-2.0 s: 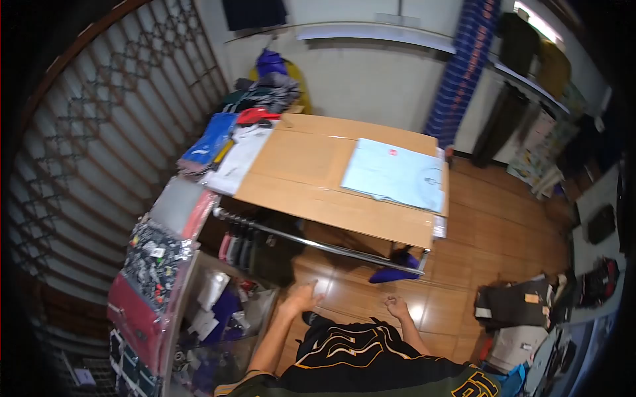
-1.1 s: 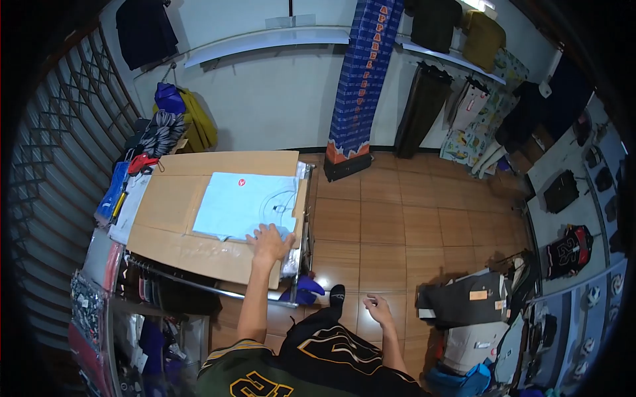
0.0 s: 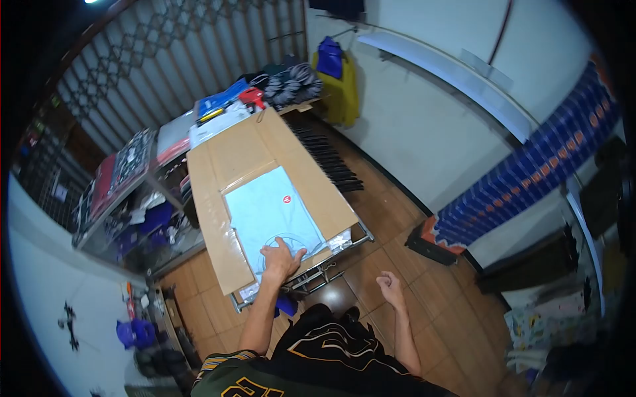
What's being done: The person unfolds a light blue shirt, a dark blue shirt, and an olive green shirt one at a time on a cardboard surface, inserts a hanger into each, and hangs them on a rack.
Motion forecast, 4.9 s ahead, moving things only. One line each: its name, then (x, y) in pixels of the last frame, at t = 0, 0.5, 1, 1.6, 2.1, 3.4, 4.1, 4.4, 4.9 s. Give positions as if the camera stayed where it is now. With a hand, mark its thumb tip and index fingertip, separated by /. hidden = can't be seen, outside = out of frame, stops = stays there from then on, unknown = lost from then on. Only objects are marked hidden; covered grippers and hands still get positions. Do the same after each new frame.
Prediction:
left hand: (305, 252)/(276, 241) (310, 250)/(276, 241) (266, 225)/(253, 226) (226, 194)/(225, 195) (248, 203)/(233, 196) (286, 245)/(261, 237) (240, 199)/(235, 188) (238, 197)/(236, 190) (257, 233)/(257, 229)
right hand: (378, 278)/(381, 273) (328, 210)/(328, 204) (285, 174)/(286, 169) (282, 166)/(285, 166) (285, 164)/(288, 163) (289, 193)/(288, 187) (291, 222)/(292, 216) (297, 198)/(300, 191) (303, 198)/(290, 181)

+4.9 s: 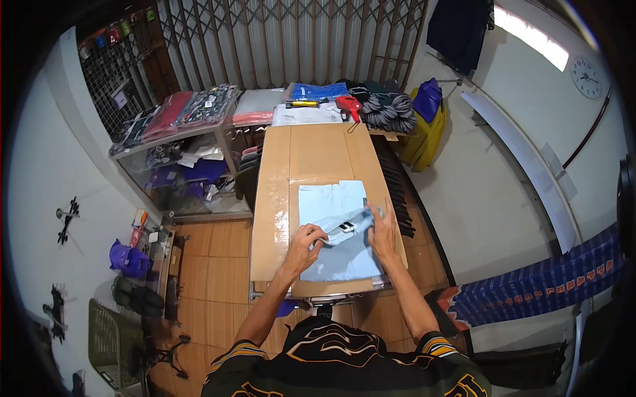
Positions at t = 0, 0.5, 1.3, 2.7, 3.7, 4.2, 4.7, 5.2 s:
light blue T-shirt: (338, 232) (364, 315) outside (326, 248) (322, 232) (323, 234) (321, 237) (322, 239)
left hand: (320, 241)/(323, 238) (316, 332)/(311, 327) outside (294, 218)/(281, 200) (286, 200)/(275, 188) (262, 280)/(257, 280) (247, 276)/(249, 280) (260, 294)/(260, 295)
right hand: (374, 227)/(371, 207) (420, 338)/(411, 330) outside (364, 206)/(371, 193) (352, 190)/(364, 177) (403, 270)/(406, 272) (409, 272)/(409, 276) (398, 284)/(401, 286)

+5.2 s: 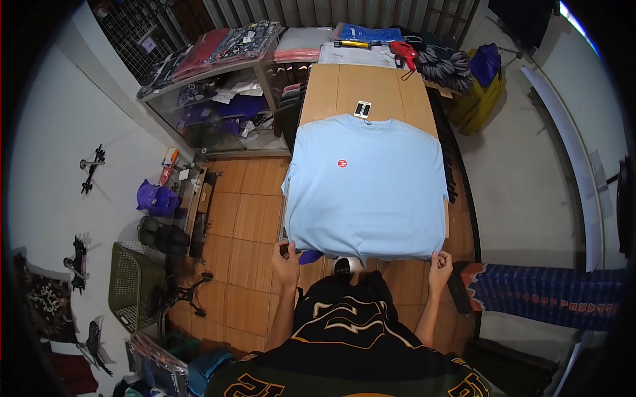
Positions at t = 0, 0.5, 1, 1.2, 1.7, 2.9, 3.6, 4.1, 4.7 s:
light blue T-shirt: (365, 189) (367, 197) (366, 205) (365, 206) (366, 191) stops
black clothes hanger: hidden hidden hidden hidden hidden hidden (432, 196) (453, 202) (475, 253)
left hand: (291, 242)/(290, 243) (284, 245)/(284, 246) (282, 255)/(283, 255) (301, 263)/(297, 260) (313, 279)/(304, 273) (465, 206)/(459, 207) (428, 190)/(427, 197) (466, 203)/(452, 206) (441, 293)/(432, 270)
right hand: (435, 253)/(437, 255) (440, 256)/(439, 257) (440, 265)/(439, 264) (417, 276)/(422, 270) (418, 292)/(420, 289) (457, 222)/(453, 224) (449, 197)/(444, 199) (477, 199)/(472, 201) (520, 232)/(514, 235)

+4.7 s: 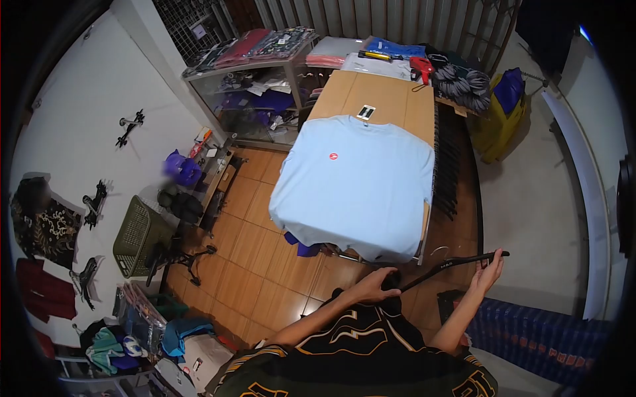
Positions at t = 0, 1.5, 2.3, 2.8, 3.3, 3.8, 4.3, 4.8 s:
black clothes hanger: (449, 263) (452, 224) (425, 168) (394, 132) (362, 121) (352, 121) stops
left hand: (400, 292)/(397, 268) (371, 114)/(357, 105) (346, 118)/(344, 112) (337, 119)/(337, 110) (339, 118)/(338, 110) (348, 123)/(347, 112) (353, 127)/(353, 117) (354, 125)/(352, 116)
right hand: (503, 249)/(497, 252) (455, 246)/(464, 244) (428, 194)/(437, 191) (400, 148)/(408, 143) (371, 131)/(375, 126) (367, 127)/(371, 120) (395, 135)/(402, 133) (395, 140)/(402, 139)

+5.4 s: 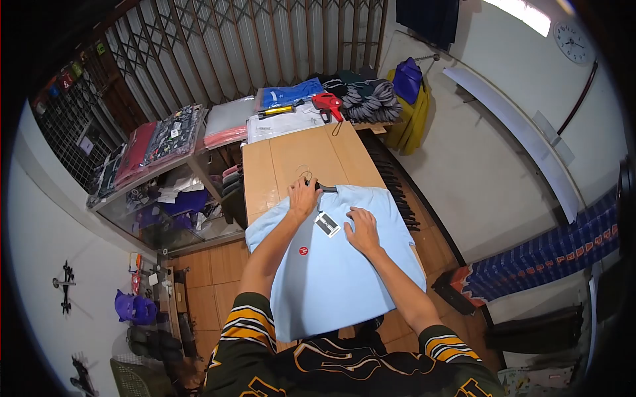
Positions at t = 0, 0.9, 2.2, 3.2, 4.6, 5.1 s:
light blue T-shirt: (333, 263) (333, 262) (335, 329) outside (200, 245) (240, 220)
black clothes hanger: (313, 186) (313, 183) (327, 277) outside (209, 234) (248, 212)
left hand: (320, 191)/(314, 180) (290, 204)/(282, 202) (291, 307)/(288, 303) outside (150, 249)/(151, 246) (165, 243)/(166, 243)
right hand: (348, 225)/(350, 216) (348, 226)/(351, 217) (373, 386)/(382, 382) outside (204, 233)/(209, 234) (242, 211)/(244, 213)

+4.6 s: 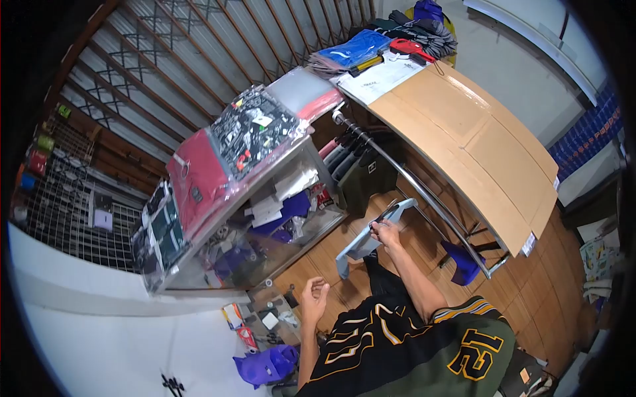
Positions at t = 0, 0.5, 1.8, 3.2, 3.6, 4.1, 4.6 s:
light blue T-shirt: (366, 241) (370, 195) (375, 181) hidden hidden hidden hidden
black clothes hanger: (379, 220) (379, 182) hidden hidden hidden hidden hidden
left hand: (327, 285)/(322, 280) (311, 267)/(308, 268) (304, 291)/(303, 294) (430, 356)/(424, 350) (466, 372)/(462, 369) outside outside
right hand: (373, 222)/(376, 221) (372, 183)/(374, 185) (405, 289)/(403, 290) outside outside outside outside

